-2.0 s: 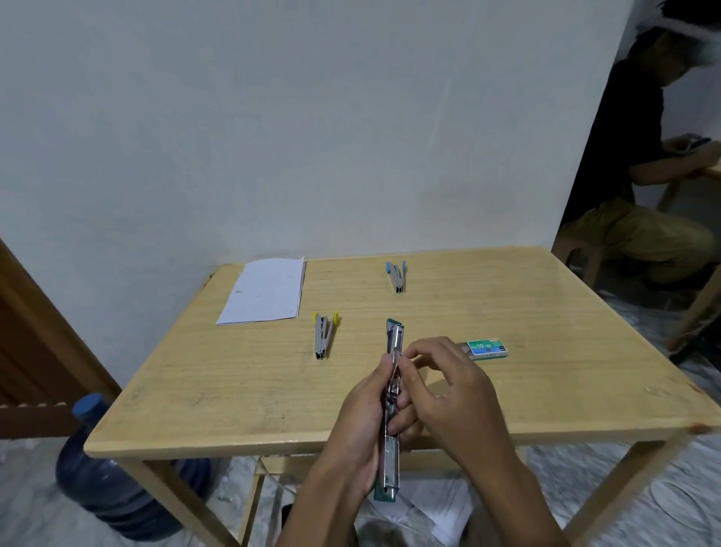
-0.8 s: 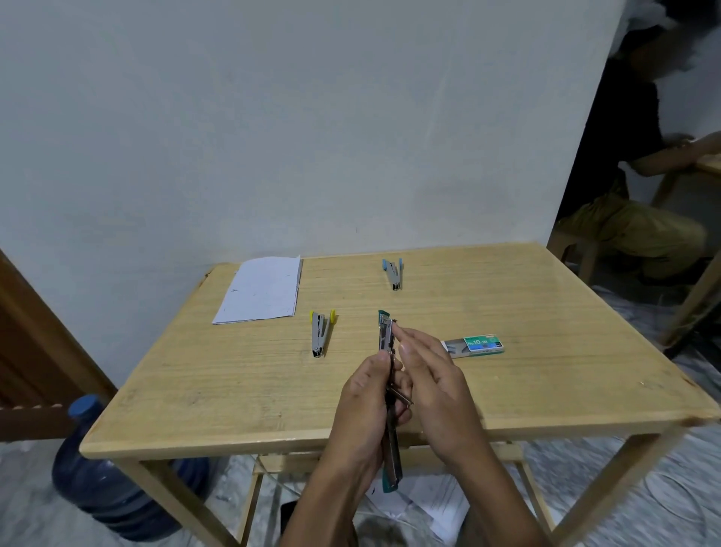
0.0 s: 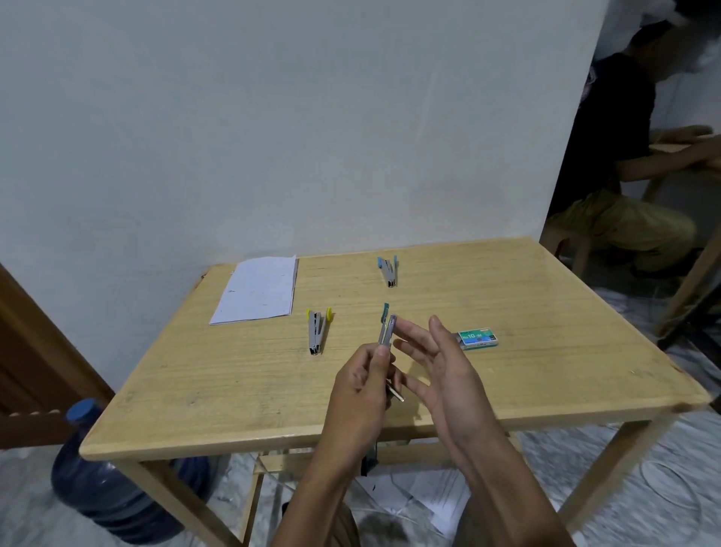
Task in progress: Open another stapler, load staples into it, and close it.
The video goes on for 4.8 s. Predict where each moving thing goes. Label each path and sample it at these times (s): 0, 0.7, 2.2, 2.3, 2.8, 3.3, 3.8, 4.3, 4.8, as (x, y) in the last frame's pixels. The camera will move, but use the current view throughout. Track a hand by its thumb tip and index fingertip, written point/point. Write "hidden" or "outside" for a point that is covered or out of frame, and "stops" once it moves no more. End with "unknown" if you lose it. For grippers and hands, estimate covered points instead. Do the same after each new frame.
green and silver stapler: (384, 355) (398, 351) (357, 370) (358, 370) (358, 371) stops
small strip of staples: hidden hidden hidden hidden (445, 340) (382, 333) (372, 340) (367, 339) (365, 337)
left hand: (385, 344)/(400, 365) (395, 348)/(403, 353) (359, 330)/(371, 341) (361, 330)/(373, 342) (361, 331)/(375, 343) (367, 331)/(382, 346) (371, 336)/(374, 368) (370, 338)/(380, 352) (369, 339)/(377, 354)
right hand: (428, 319)/(386, 322) (421, 341)/(389, 333) (473, 318)/(464, 317) (466, 330)/(459, 331) (445, 335)/(448, 341) (382, 336)/(386, 339) (373, 336)/(384, 341) (369, 337)/(368, 340) (364, 336)/(361, 331)

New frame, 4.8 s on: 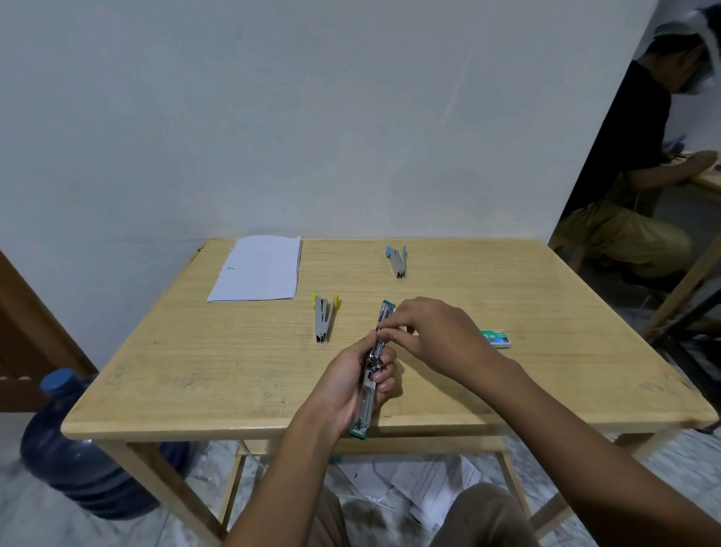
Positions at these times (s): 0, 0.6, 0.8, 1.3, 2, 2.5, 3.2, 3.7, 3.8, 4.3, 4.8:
green and silver stapler: (372, 369) (367, 368) (366, 369) (367, 368) (366, 365) (364, 365) (368, 367) (363, 370) (367, 369) (392, 335) (395, 335)
left hand: (382, 331)/(392, 347) (377, 329)/(384, 354) (378, 331)/(398, 338) (376, 328)/(385, 348) (372, 328)/(395, 336) (367, 327)/(382, 346) (374, 328)/(376, 357) (365, 330)/(378, 335) (367, 331)/(380, 337) (387, 336)/(408, 343) (391, 335)/(417, 341)
right hand: (378, 328)/(374, 322) (382, 329)/(376, 324) (383, 350)/(370, 346) (388, 328)/(384, 319) (385, 347)/(380, 338) (374, 337)/(377, 339) (379, 324)/(374, 320) (371, 450)/(367, 393) (375, 432)/(373, 396) (399, 317)/(399, 311) (404, 300)/(383, 316)

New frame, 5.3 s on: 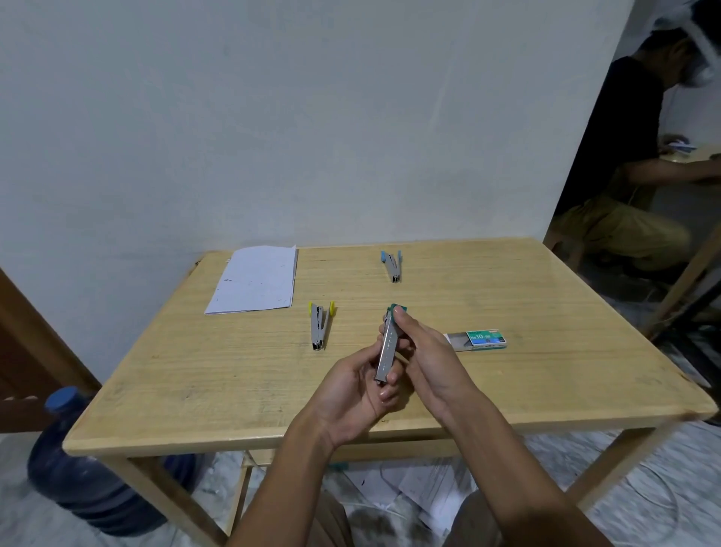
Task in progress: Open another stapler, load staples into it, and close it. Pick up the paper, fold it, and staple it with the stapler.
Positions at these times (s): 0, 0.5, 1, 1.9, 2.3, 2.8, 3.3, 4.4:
green and silver stapler: (389, 344) (392, 344) (445, 345) (396, 318) (402, 311) (442, 288) (440, 324) (474, 344)
white paper: (256, 280) (256, 280) (256, 280) (257, 277) (256, 272) (361, 296) (391, 254) (383, 320)
left hand: (388, 342)/(414, 348) (390, 344)/(406, 356) (343, 331)/(320, 316) (260, 297)/(219, 300) (238, 278)/(242, 275) (311, 310)/(303, 302) (357, 274)/(385, 302) (362, 324)/(365, 305)
right hand: (392, 307)/(378, 325) (393, 327)/(395, 320) (431, 329)/(436, 320) (380, 300)/(386, 293) (373, 298)/(379, 312) (406, 278)/(405, 284) (401, 313)/(408, 330) (431, 333)/(441, 353)

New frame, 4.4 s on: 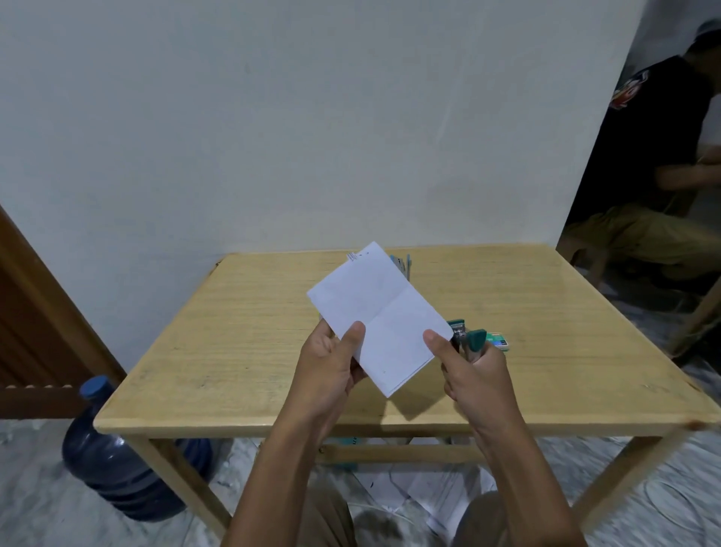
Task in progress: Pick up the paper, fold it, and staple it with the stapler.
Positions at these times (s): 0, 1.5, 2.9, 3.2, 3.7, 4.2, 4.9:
green and silver stapler: (469, 343) (465, 350) (416, 387) (419, 390) (418, 394) (451, 328) (431, 316)
white paper: (380, 317) (369, 326) (349, 315) (351, 318) (352, 318) (360, 312) (270, 281)
left hand: (361, 321)/(366, 304) (421, 362)/(421, 371) (372, 336)/(369, 383) (374, 337)/(374, 379) (374, 339)/(375, 372) (338, 332)/(349, 332) (248, 290)/(241, 278)
right hand: (428, 332)/(436, 350) (426, 324)/(430, 340) (404, 345)/(394, 364) (399, 349)/(395, 359) (408, 347)/(391, 357) (418, 320)/(441, 340) (404, 303)/(410, 327)

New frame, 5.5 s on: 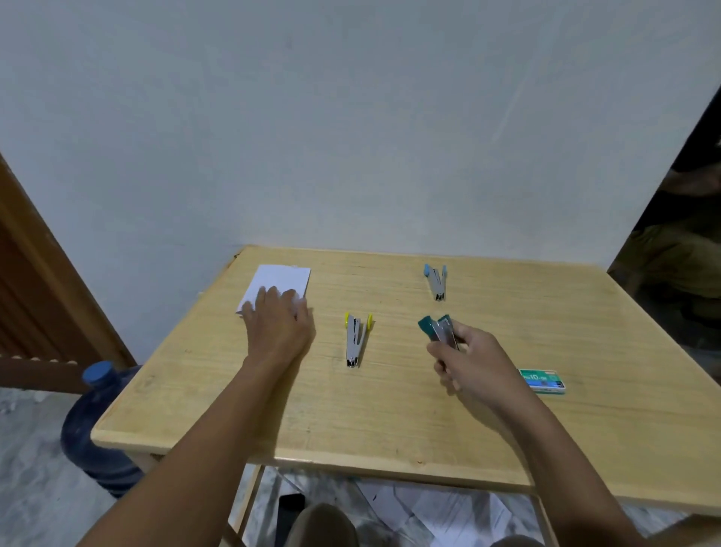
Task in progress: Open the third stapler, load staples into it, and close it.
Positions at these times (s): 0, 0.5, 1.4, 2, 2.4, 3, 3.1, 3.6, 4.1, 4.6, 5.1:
green and silver stapler: (443, 336) (404, 275) stops
yellow and silver stapler: (357, 341) (357, 341) (355, 328) (359, 321) (399, 346) (407, 370) (412, 370) (428, 378) (431, 374) (436, 398) (401, 431)
left hand: (299, 302)/(298, 317) (373, 339)/(366, 312) (351, 319)/(346, 327) (357, 325)/(355, 307) (398, 359)/(403, 347) (390, 353)/(395, 344) (398, 355)/(405, 344) (416, 359)/(424, 349) (404, 359)/(404, 356) (425, 386)/(453, 404) (409, 363)/(422, 399)
right hand: (431, 342)/(426, 339) (404, 276)/(409, 284) (385, 277)/(390, 295) (370, 316)/(371, 316) (412, 333)/(407, 326) (453, 342)/(455, 330) (434, 331)/(427, 318) (410, 341)/(404, 335) (475, 310)/(458, 312) (468, 314)/(455, 310) (426, 351)/(424, 339)

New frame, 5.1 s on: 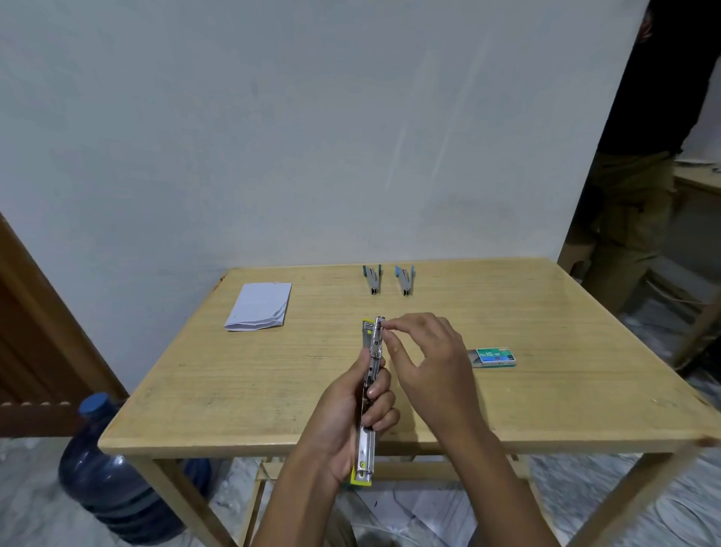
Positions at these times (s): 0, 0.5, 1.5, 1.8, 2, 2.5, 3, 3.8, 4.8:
yellow and silver stapler: (367, 400) (368, 400) (363, 394) (369, 394) (372, 394) (370, 395) (403, 352) (360, 384) (358, 383)
left hand: (371, 345)/(382, 372) (371, 341)/(382, 376) (361, 343)/(377, 367) (368, 338)/(390, 363) (375, 340)/(394, 361) (369, 343)/(391, 359) (405, 351)/(396, 367) (365, 343)/(369, 367) (365, 342)/(368, 361)
right hand: (384, 333)/(383, 324) (385, 334)/(380, 331) (373, 377)/(379, 377) (378, 343)/(372, 317) (370, 345)/(369, 308) (388, 346)/(365, 332) (398, 361)/(376, 356) (428, 335)/(420, 341) (477, 345)/(466, 352)

